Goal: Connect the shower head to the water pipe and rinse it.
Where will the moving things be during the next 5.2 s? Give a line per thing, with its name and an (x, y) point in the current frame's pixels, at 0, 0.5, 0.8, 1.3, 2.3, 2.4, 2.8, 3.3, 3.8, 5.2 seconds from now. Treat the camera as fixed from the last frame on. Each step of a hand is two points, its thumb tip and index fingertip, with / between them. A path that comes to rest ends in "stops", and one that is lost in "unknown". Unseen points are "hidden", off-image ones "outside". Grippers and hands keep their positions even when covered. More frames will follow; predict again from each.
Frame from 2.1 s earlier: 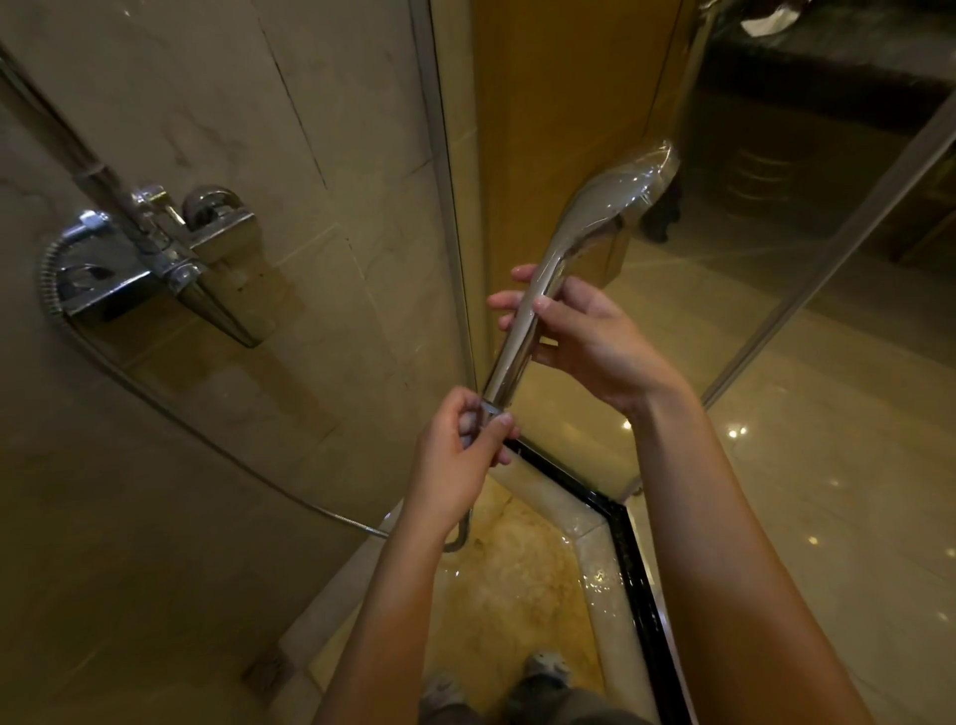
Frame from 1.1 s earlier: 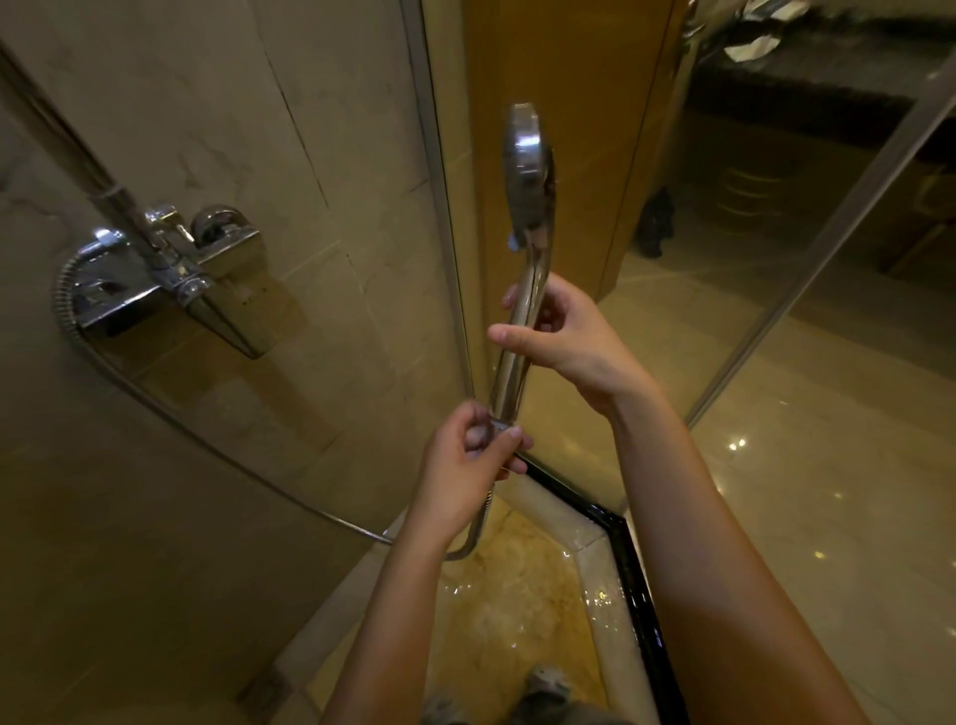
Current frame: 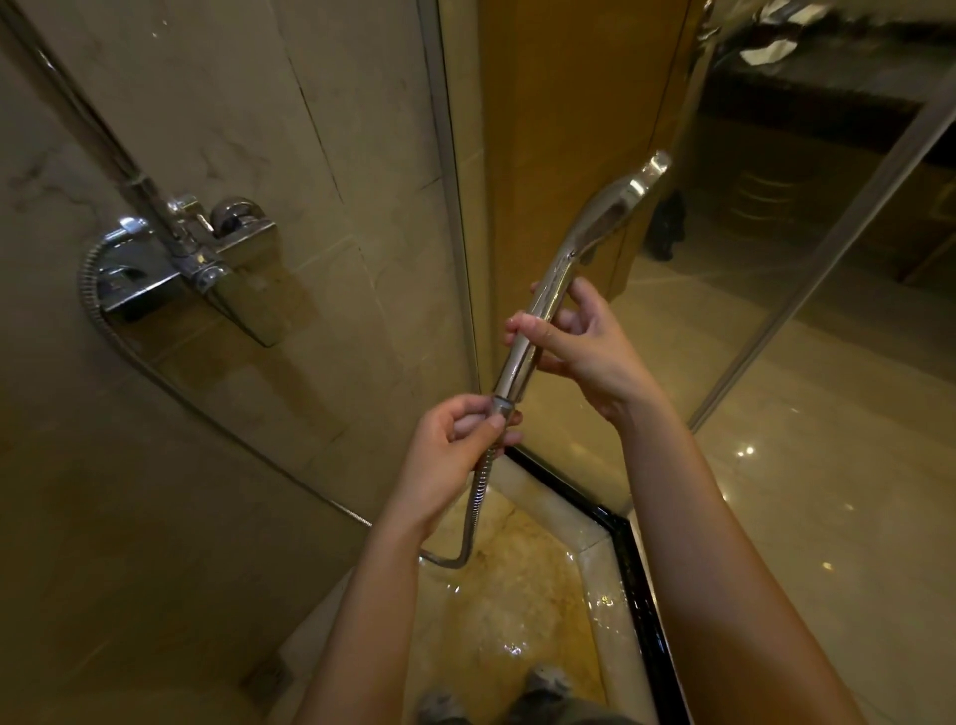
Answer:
chrome handheld shower head: (578, 244) (576, 231) (598, 234) (536, 228) (572, 228) (567, 224) (548, 222) (570, 229) (563, 222) (532, 239)
flexible metal shower hose: (314, 492) (317, 500) (316, 489) (312, 487) (303, 496) (307, 499) (306, 509) (304, 490) (304, 504) (294, 506)
left hand: (499, 417)/(507, 402) (509, 414)/(499, 398) (512, 412)/(502, 394) (506, 407)/(491, 393) (495, 408)/(494, 394) (507, 415)/(517, 409) (507, 414)/(511, 407) (512, 410)/(508, 397) (515, 410)/(504, 385) (493, 422)/(479, 407)
right hand: (515, 321)/(530, 288) (556, 287)/(519, 274) (531, 290)/(543, 269) (523, 302)/(507, 279) (489, 309)/(519, 290) (485, 303)/(520, 284) (522, 322)/(503, 285) (511, 297)/(519, 281) (489, 314)/(513, 279) (488, 316)/(485, 297)

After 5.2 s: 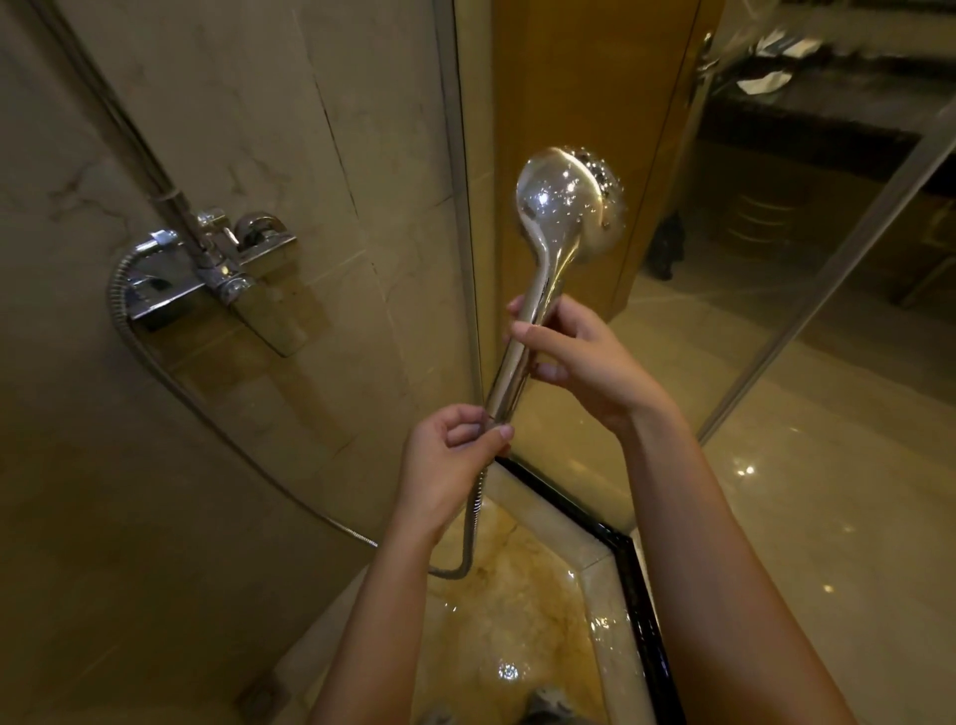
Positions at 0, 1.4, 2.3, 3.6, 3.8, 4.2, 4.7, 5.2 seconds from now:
chrome handheld shower head: (553, 257) (529, 244) (492, 240) (424, 226) (420, 207) (438, 207) (430, 288) (460, 351)
flexible metal shower hose: (317, 513) (333, 507) (322, 522) (304, 510) (306, 499) (368, 543) (392, 494) (381, 490)
left hand: (511, 433)/(498, 418) (516, 430)/(498, 410) (482, 420)/(473, 409) (439, 405)/(446, 420) (451, 396)/(465, 407) (447, 403)/(466, 421) (279, 315)/(255, 334) (280, 308)/(296, 320)
right hand: (510, 330)/(506, 311) (482, 332)/(513, 319) (468, 345)/(475, 297) (410, 323)/(418, 291) (415, 308)/(421, 280) (414, 330)/(433, 356) (453, 365)/(470, 380) (500, 379)/(505, 393)

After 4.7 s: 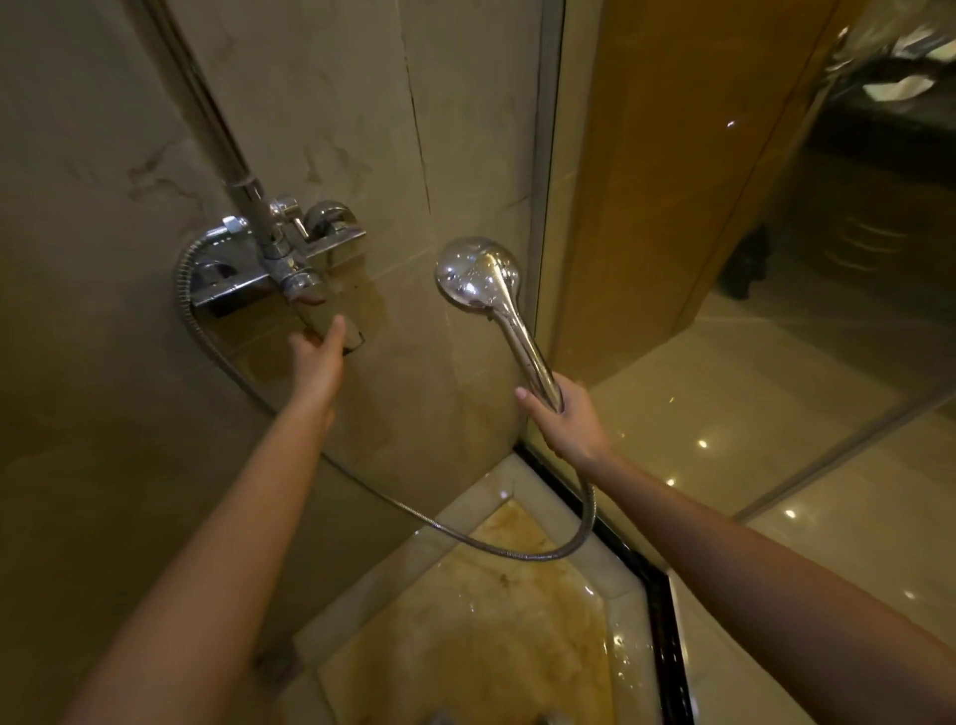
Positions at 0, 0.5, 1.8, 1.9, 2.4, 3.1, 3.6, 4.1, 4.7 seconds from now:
chrome handheld shower head: (500, 303) (519, 367) (517, 383) stops
flexible metal shower hose: (433, 523) (420, 505) (423, 513) (422, 515) (414, 487) (414, 507) (413, 490) stops
left hand: (340, 315)/(312, 330) (341, 307)/(356, 321) (339, 307)/(350, 321) (342, 307)/(351, 319) (340, 306)/(352, 320) stops
right hand: (516, 391)/(532, 409) (560, 405)/(562, 419) (558, 413)/(571, 427) stops

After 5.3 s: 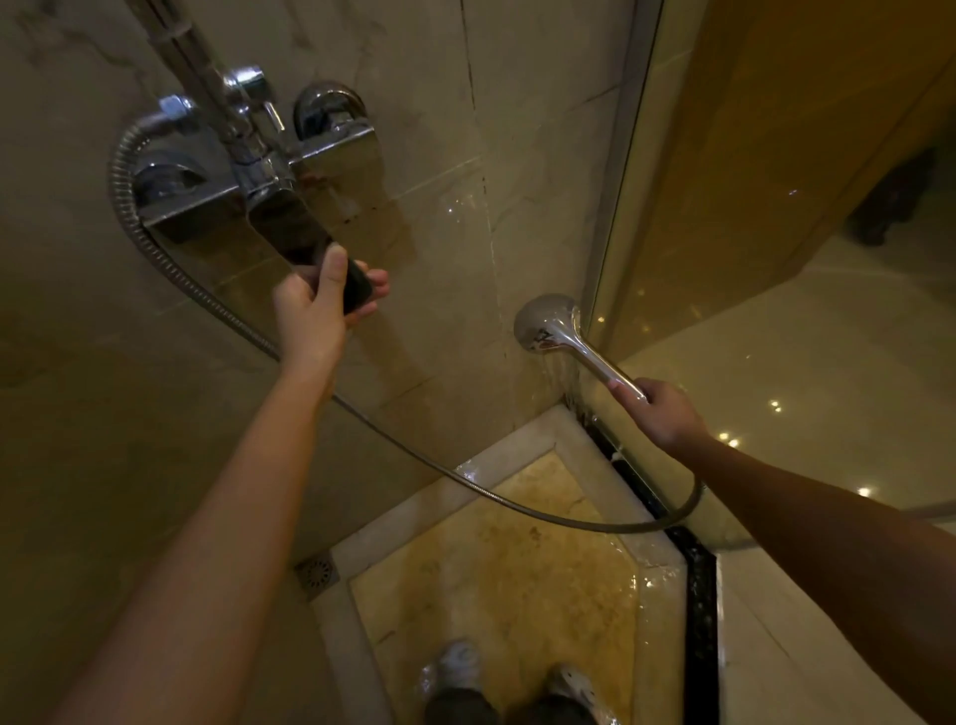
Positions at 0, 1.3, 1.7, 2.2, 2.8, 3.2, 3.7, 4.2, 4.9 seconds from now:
chrome handheld shower head: (566, 338) (549, 318) (540, 292) (446, 238) outside hidden hidden hidden hidden
flexible metal shower hose: (426, 462) (407, 501) (398, 531) (395, 532) (401, 488) (335, 201) outside outside outside
chrome faucet lever: (302, 242) (290, 251) (285, 252) (279, 261) (279, 261) (279, 261) hidden hidden hidden
left hand: (333, 247)/(359, 265) (338, 261)/(361, 283) (341, 270)/(347, 274) (500, 298)/(485, 297) outside unknown
right hand: (610, 379)/(619, 411) (615, 386)/(590, 424) (617, 379)/(587, 412) (506, 379)/(510, 364) (330, 146)/(328, 104) outside unknown

